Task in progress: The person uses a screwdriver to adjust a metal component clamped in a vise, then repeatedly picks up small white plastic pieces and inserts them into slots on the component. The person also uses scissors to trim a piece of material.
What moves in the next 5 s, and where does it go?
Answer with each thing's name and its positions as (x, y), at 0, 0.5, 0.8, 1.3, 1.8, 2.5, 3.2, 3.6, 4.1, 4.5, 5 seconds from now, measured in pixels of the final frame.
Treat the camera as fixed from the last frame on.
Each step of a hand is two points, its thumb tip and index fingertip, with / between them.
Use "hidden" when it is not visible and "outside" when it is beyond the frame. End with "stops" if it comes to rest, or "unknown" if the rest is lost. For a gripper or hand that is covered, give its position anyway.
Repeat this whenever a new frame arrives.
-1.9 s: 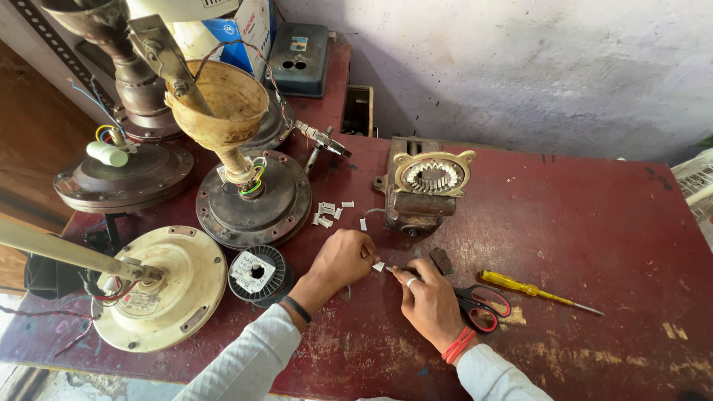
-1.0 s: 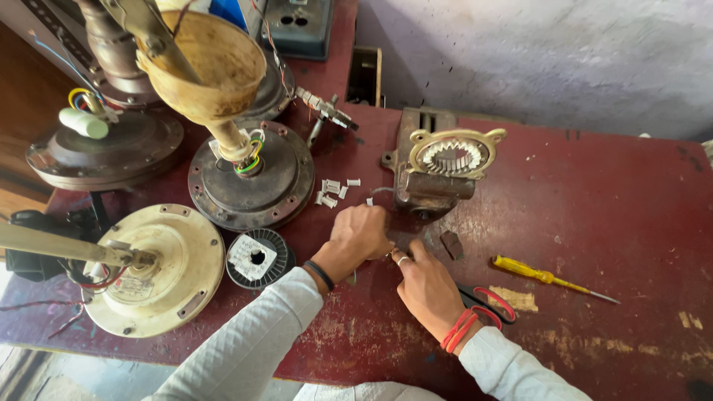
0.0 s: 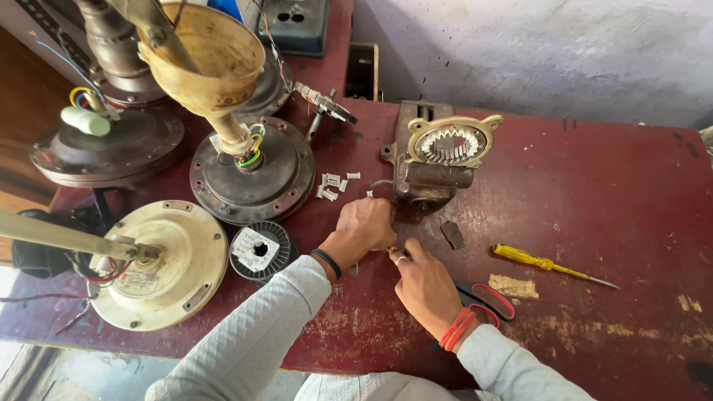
left hand: (383, 238)/(381, 227) (386, 238)/(376, 224) (387, 238)/(379, 221) (387, 238)/(379, 233) (380, 236)/(376, 233) (377, 248)/(359, 235) (374, 247)/(357, 236) (374, 248)/(355, 233) (371, 251)/(352, 241) (372, 250)/(354, 237) (370, 247)/(358, 235)
right hand: (406, 275)/(393, 250) (406, 273)/(398, 245) (407, 267)/(401, 245) (405, 258)/(402, 248) (403, 262)/(397, 247) (399, 256)/(395, 248) (386, 249)/(398, 252) stops

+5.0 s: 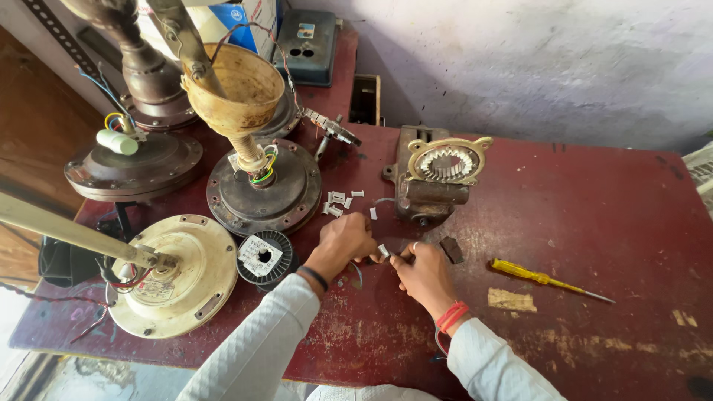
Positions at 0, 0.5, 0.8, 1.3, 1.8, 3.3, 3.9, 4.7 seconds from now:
small white plastic piece: (383, 251) (381, 252) (382, 250) (379, 253) (383, 271) (390, 273) (423, 244) (428, 247)
thin metal rod: hidden hidden hidden (391, 255) (412, 256) (433, 278) hidden hidden
left hand: (377, 257)/(365, 246) (374, 258)/(376, 245) (378, 258)/(374, 249) (375, 257)/(376, 238) (384, 277)/(382, 266) (383, 275)/(381, 270) (426, 248)/(425, 239) (428, 245)/(429, 235)
right hand: (390, 258)/(397, 266) (404, 257)/(394, 248) (408, 259)/(393, 248) (408, 257)/(399, 250) (424, 260)/(419, 250) (442, 279)/(440, 267) (433, 246)/(427, 245) (436, 254)/(433, 241)

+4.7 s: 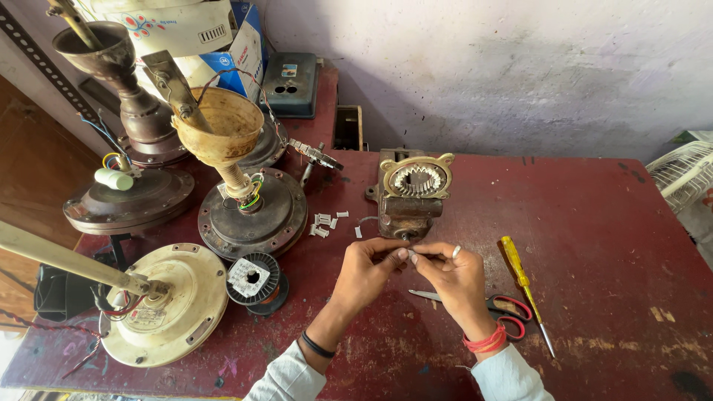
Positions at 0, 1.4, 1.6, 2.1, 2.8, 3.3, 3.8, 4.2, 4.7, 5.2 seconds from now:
small white plastic piece: (409, 254) (433, 226) (441, 206) (399, 195) (397, 185) stops
left hand: (407, 251)/(409, 243) (407, 249)/(411, 245) (393, 259)/(392, 256) (394, 270)/(391, 268) (394, 270)/(392, 267) (374, 208)/(367, 172) (394, 199)/(388, 173) (395, 192)/(386, 172) (397, 186)/(386, 171) (400, 190)/(393, 171)
right hand: (417, 260)/(414, 248) (432, 232)/(432, 222) (438, 213)/(441, 204) (401, 197)/(400, 194) (398, 188)/(399, 190) (400, 186)/(411, 189) (401, 186)/(407, 186) (403, 192)/(406, 184) (408, 198)/(412, 193) (422, 216)/(425, 211)

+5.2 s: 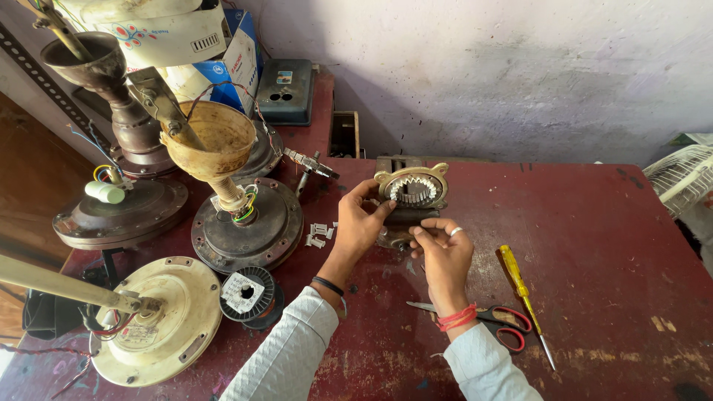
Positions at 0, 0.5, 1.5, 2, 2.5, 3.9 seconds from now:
small white plastic piece: (352, 243) (352, 243) (371, 275) (368, 280) (375, 277) (380, 280)
left hand: (394, 202)/(387, 182) (365, 237)/(360, 215) (372, 278)/(377, 246) (370, 283)/(379, 248) (375, 279)/(379, 265) (372, 277)/(375, 270)
right hand: (417, 228)/(421, 223) (443, 280)/(443, 274) (396, 291)/(394, 271) (379, 283)/(378, 269) (384, 278)/(383, 270) (385, 279)/(386, 271)

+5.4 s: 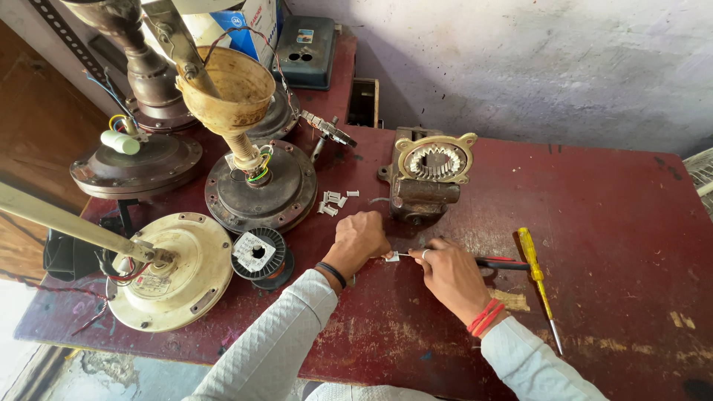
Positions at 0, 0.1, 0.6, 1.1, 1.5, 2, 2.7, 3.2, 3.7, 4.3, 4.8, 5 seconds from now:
left hand: (392, 256)/(376, 239) (391, 255)/(376, 238) (401, 253)/(376, 231) (395, 242)/(389, 232) (398, 245)/(385, 229) (400, 248)/(381, 228) (398, 248)/(387, 235) (384, 257)/(382, 249) (379, 257)/(395, 248) (383, 252)/(393, 250) (385, 270)/(396, 255) (382, 265)/(394, 252)
right hand: (423, 261)/(418, 255) (427, 265)/(416, 253) (432, 279)/(416, 255) (432, 281)/(415, 255) (431, 283)/(413, 262) (431, 273)/(412, 252) (430, 284)/(414, 266) (429, 291)/(414, 266) (430, 290)/(418, 268) (422, 272)/(399, 258) (421, 266)/(412, 258) (418, 273)/(405, 263)

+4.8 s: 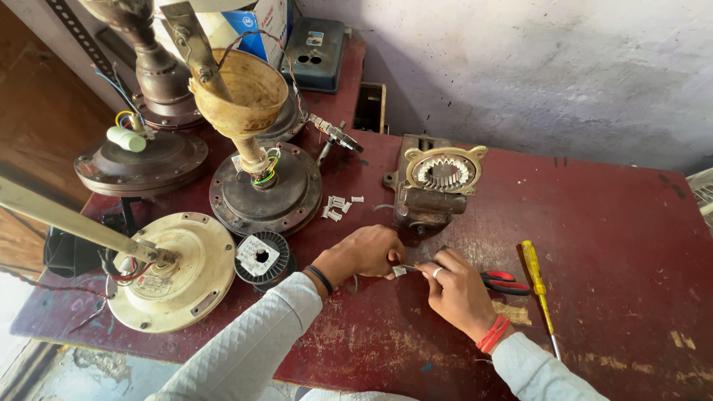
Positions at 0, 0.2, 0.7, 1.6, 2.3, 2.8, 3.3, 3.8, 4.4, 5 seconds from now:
small white plastic piece: (399, 271) (400, 272) (398, 272) (404, 272) (403, 275) (395, 264) (402, 264) (398, 260) (402, 258) (383, 261)
thin metal rod: (409, 267) (410, 270) hidden hidden (411, 284) (421, 266) (412, 267) (411, 269) (409, 276) (415, 280)
left hand: (392, 278)/(403, 263) (389, 273)/(401, 260) (391, 269)/(391, 256) (394, 272)/(401, 243) (393, 271)/(395, 264) (399, 273)/(392, 256) (390, 269)/(398, 259) (384, 275)/(407, 260) (397, 278)/(407, 259) (386, 270)/(375, 254)
right hand: (428, 276)/(420, 267) (425, 282)/(413, 272) (426, 286)/(407, 277) (428, 291)/(411, 278) (435, 302)/(419, 282) (439, 284)/(431, 269) (434, 284)/(419, 267) (434, 293)/(420, 270) (432, 303)/(421, 279) (440, 293)/(429, 283)

